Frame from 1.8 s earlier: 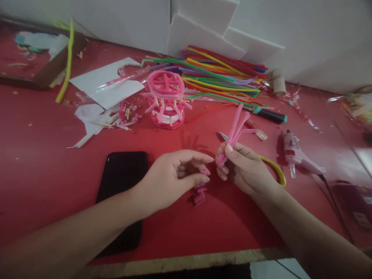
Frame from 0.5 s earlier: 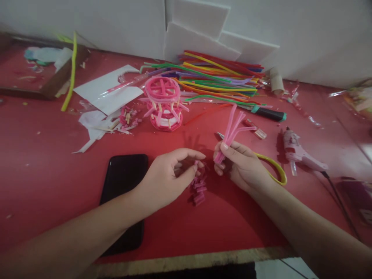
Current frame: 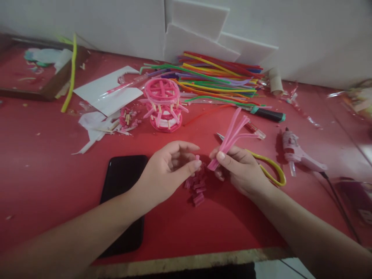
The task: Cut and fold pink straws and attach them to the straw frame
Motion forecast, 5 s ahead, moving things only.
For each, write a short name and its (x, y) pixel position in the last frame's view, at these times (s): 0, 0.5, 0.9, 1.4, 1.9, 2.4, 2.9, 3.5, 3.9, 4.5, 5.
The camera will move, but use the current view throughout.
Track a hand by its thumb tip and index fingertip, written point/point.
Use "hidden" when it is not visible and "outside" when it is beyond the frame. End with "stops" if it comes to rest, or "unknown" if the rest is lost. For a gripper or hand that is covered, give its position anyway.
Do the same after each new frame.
bunch of long pink straws: (228, 142) (224, 151) (220, 152) (220, 155) (204, 143) (205, 145) (203, 144) (202, 147) (198, 144) (195, 145) (178, 143)
left hand: (203, 162)/(197, 150) (209, 168)/(200, 155) (213, 183)/(199, 163) (219, 194)/(202, 176) (210, 174)/(200, 158) (215, 186)/(204, 168) (212, 183)/(199, 160) (216, 192)/(203, 175) (215, 180)/(203, 170) (214, 178)/(205, 166) (210, 174)/(203, 172)
right hand: (216, 153)/(210, 157) (210, 165)/(211, 165) (206, 170)/(206, 175) (207, 183)/(204, 180) (203, 182)/(198, 166) (201, 193)/(200, 178) (201, 189)/(205, 173) (207, 183)/(205, 178) (207, 180)/(203, 172) (207, 180)/(208, 165) (203, 177)/(204, 180)

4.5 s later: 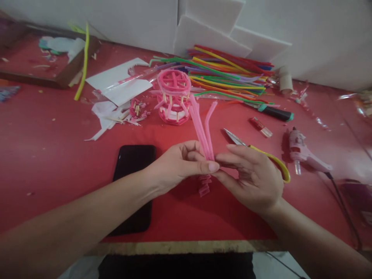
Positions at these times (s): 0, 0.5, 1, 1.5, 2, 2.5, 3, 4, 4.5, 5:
bunch of long pink straws: (203, 136) (188, 133) (192, 134) (197, 126) (203, 131) (197, 130) (193, 127) (198, 126) stops
left hand: (222, 167)/(212, 157) (218, 164)/(211, 162) (221, 165)/(217, 169) (216, 154)/(214, 154) (220, 153)/(215, 158) (220, 160)/(212, 166) (219, 158)/(214, 162) (219, 158)/(203, 155) (217, 157)/(216, 144) (218, 158)/(221, 147)
right hand: (214, 171)/(216, 155) (210, 167)/(211, 170) (213, 166)/(212, 173) (213, 161)/(211, 166) (215, 162)/(217, 165) (215, 164)/(217, 168) (212, 165)/(209, 164) (212, 160)/(215, 168) (210, 160)/(212, 168) (212, 164)/(215, 171)

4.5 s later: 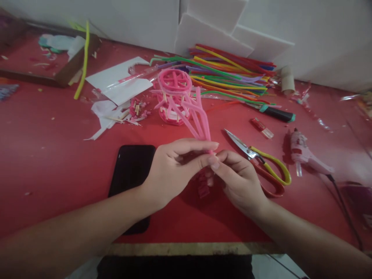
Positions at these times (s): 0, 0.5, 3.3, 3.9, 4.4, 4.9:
bunch of long pink straws: (199, 128) (200, 128) (210, 142) (219, 156) stops
scissors with yellow and red handles: (259, 156) (259, 156) (279, 195) (275, 200) (275, 202) (275, 204)
left hand: (218, 158)/(216, 145) (218, 159)/(222, 149) (217, 174)/(221, 158) (218, 193)/(226, 178) (218, 194)/(226, 179) (219, 197)/(229, 180)
right hand: (211, 161)/(213, 170) (213, 165)/(216, 173) (276, 201)/(296, 209) (272, 210)/(296, 212) unknown

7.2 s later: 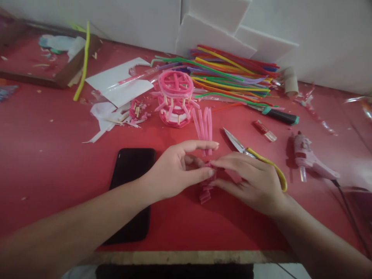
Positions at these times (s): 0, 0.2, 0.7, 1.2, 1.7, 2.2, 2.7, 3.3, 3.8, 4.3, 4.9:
bunch of long pink straws: (205, 130) (205, 132) (211, 135) (208, 137) (208, 137) (211, 138) (234, 165) (248, 164) (249, 161) (249, 169) (249, 178)
short pink straw piece: (214, 173) (219, 172) (238, 171) (225, 166) (232, 159) (224, 160) stops
left hand: (218, 173)/(217, 147) (214, 173)/(215, 150) (227, 191)/(217, 159) (209, 160)/(219, 150) (215, 157)/(219, 153) (211, 153)/(218, 157) (231, 207)/(238, 198) (225, 180)/(223, 164) (224, 179)/(220, 170) (230, 198)/(225, 186) (236, 216)/(232, 204)
right hand: (212, 182)/(211, 166) (216, 177)/(214, 166) (228, 181)/(232, 161) (217, 174)/(220, 162) (224, 165)/(228, 152) (228, 163)/(223, 151) (235, 178)/(221, 169) (230, 166)/(230, 165) (228, 167)/(227, 167) (235, 181)/(234, 181) (238, 196)/(235, 193)

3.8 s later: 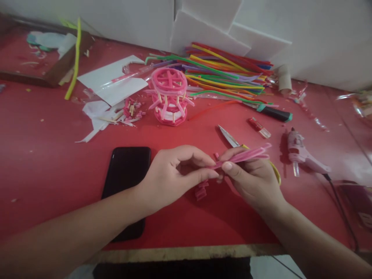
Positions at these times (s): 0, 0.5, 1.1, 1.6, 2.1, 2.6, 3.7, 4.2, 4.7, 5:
bunch of long pink straws: (241, 157) (242, 165) (241, 173) (239, 161) (224, 151) (212, 144) (198, 148) (201, 140) (210, 148) (204, 144)
left hand: (218, 175)/(213, 167) (223, 194)/(219, 182) (228, 211)/(226, 199) (220, 185)/(214, 174) (226, 186)/(198, 167) (219, 169)/(213, 152) (224, 174)/(224, 171) (215, 159)/(209, 164) (223, 170)/(212, 171) (221, 167)/(210, 169)
right hand: (221, 164)/(221, 164) (228, 177)/(228, 177) (231, 191)/(228, 189) (217, 175)/(220, 177) (217, 171)/(212, 174) (223, 166)/(224, 158) (218, 172)/(224, 172) (211, 180)/(214, 171) (216, 176)/(215, 180) (217, 175)/(217, 180)

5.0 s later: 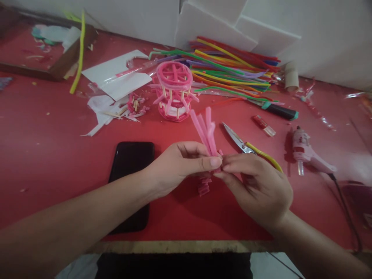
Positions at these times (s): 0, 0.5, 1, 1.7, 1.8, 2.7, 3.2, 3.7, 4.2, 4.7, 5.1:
bunch of long pink straws: (209, 139) (216, 144) (214, 139) (207, 147) (206, 147) (207, 147) (207, 147) (199, 140) (202, 142) (204, 143) (199, 141)
short pink straw piece: (221, 153) (221, 153) (221, 153) (221, 153) (221, 153) (221, 153) (221, 153) (222, 154) (220, 156) (217, 159) (214, 162)
left hand: (225, 162)/(215, 165) (228, 165)/(216, 165) (224, 163)/(226, 155) (222, 172)/(235, 166) (222, 171)/(231, 168) (219, 171)/(225, 168) (219, 172)/(224, 169) (213, 160)/(218, 153) (212, 162)/(222, 154) (213, 163)/(223, 160) (216, 158)/(215, 154)
right hand: (221, 170)/(221, 175) (223, 180)/(212, 182) (220, 176)/(209, 179) (221, 191)/(223, 185) (219, 188)/(218, 183) (213, 184)/(224, 174) (216, 185)/(223, 172) (222, 156)/(227, 155) (215, 162)/(218, 168) (214, 164)/(219, 173) (214, 171)/(214, 160)

